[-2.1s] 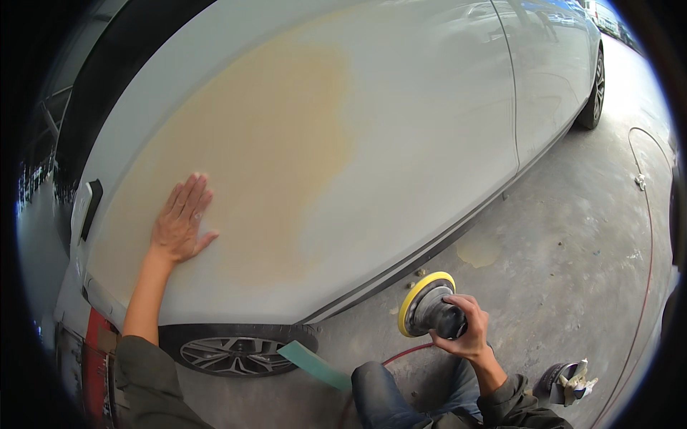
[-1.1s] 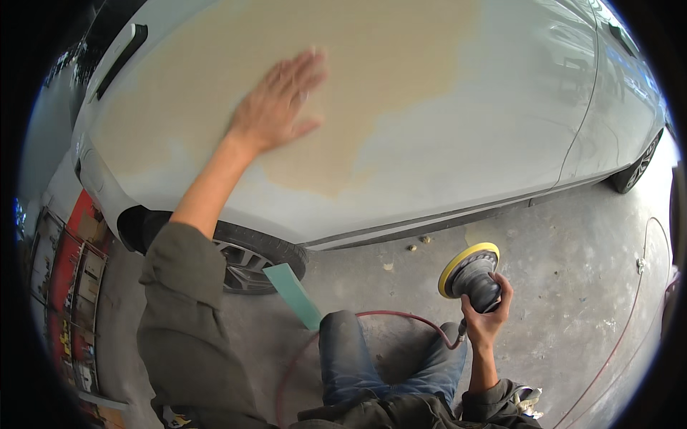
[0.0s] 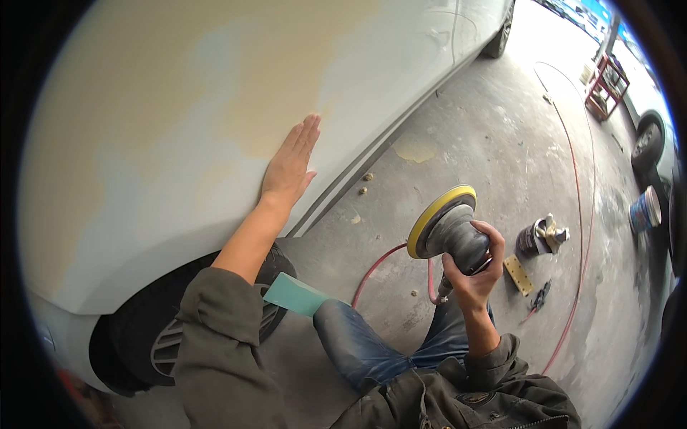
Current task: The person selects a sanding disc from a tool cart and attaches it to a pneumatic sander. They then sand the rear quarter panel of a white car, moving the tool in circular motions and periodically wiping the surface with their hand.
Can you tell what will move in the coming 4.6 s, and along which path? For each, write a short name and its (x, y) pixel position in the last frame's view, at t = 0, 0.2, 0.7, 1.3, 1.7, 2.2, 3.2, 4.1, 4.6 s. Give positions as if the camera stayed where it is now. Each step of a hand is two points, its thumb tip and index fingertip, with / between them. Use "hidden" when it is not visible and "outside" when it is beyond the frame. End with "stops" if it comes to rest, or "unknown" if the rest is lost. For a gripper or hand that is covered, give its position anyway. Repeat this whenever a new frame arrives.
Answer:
pneumatic orbital sander with yellow pad: (451, 230) (447, 251) (437, 248) (395, 209) (358, 166) (311, 123) (305, 115) (275, 135) (357, 228)
red air hose: (381, 258) (380, 267) (377, 286) (376, 260) (372, 257) (353, 238) (341, 234) (336, 254) (361, 279)
left hand: (313, 171)/(318, 128) (306, 192)/(313, 151) (286, 212)/(292, 171) (291, 160)/(291, 112) (292, 225)/(288, 186) (283, 275)/(267, 262) (230, 251)/(232, 246) (246, 259)/(240, 246) (280, 143)/(285, 84)
right hand: (449, 256)/(478, 226) (441, 278)/(475, 250) (434, 271)/(464, 244) (398, 230)/(417, 198) (363, 187)/(380, 157) (307, 141)/(342, 111) (301, 135)/(337, 105) (271, 159)/(306, 123) (354, 249)/(385, 217)

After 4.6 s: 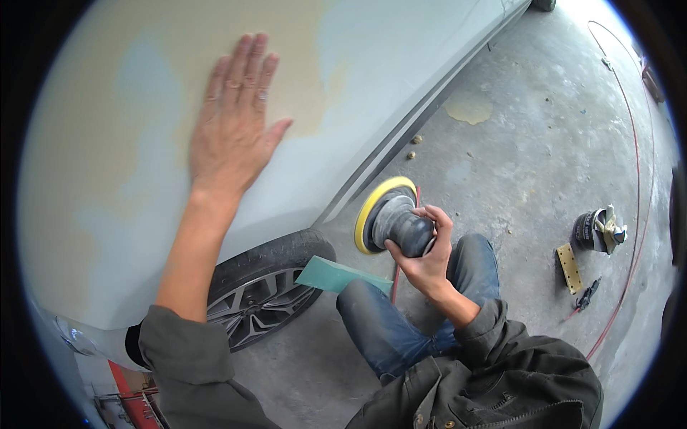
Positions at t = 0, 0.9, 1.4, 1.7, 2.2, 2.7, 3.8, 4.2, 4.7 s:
pneumatic orbital sander with yellow pad: (395, 220) (402, 200) (409, 201) (406, 207) (410, 200) (419, 209) (412, 220) (396, 235) (395, 205)
red air hose: (395, 281) (410, 294) (411, 291) (413, 293) (414, 289) (419, 275) (407, 284) (407, 297) (402, 284)
left hand: (289, 126)/(276, 54) (319, 196)/(320, 144) (335, 169)/(335, 118) (326, 187)/(331, 139) (337, 179)/(337, 131) (367, 134)/(370, 83) (315, 184)/(316, 130) (316, 183)/(318, 129) (320, 201)/(319, 154)
right hand: (391, 243)/(428, 208) (402, 225)/(437, 190) (408, 224)/(441, 194) (406, 227)/(437, 197) (411, 222)/(441, 194) (420, 229)/(448, 203) (412, 239)/(439, 209) (400, 256)/(425, 221) (397, 223)/(427, 191)

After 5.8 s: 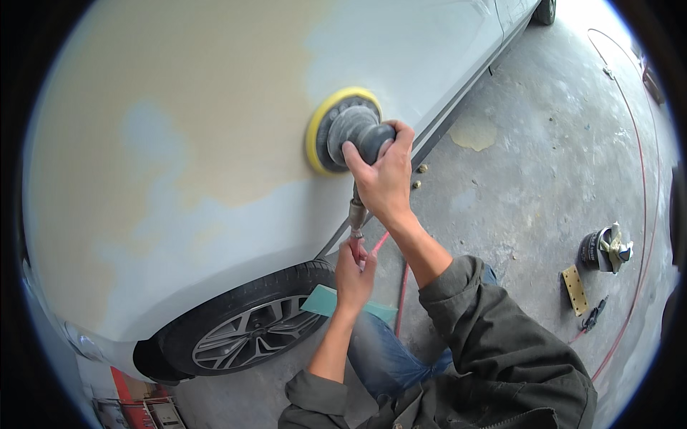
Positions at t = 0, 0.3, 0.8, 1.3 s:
pneumatic orbital sander with yellow pad: (351, 132) (292, 209) (211, 209) (149, 218)
red air hose: (377, 247) (383, 235) (359, 325) (302, 361)
left hand: (374, 256)/(362, 252) (370, 274)/(353, 259) (369, 263)/(364, 244) (287, 272)/(279, 261)
right hand: (343, 154)/(383, 131) (291, 232)/(311, 195) (227, 250)/(211, 204) (179, 247)/(147, 209)

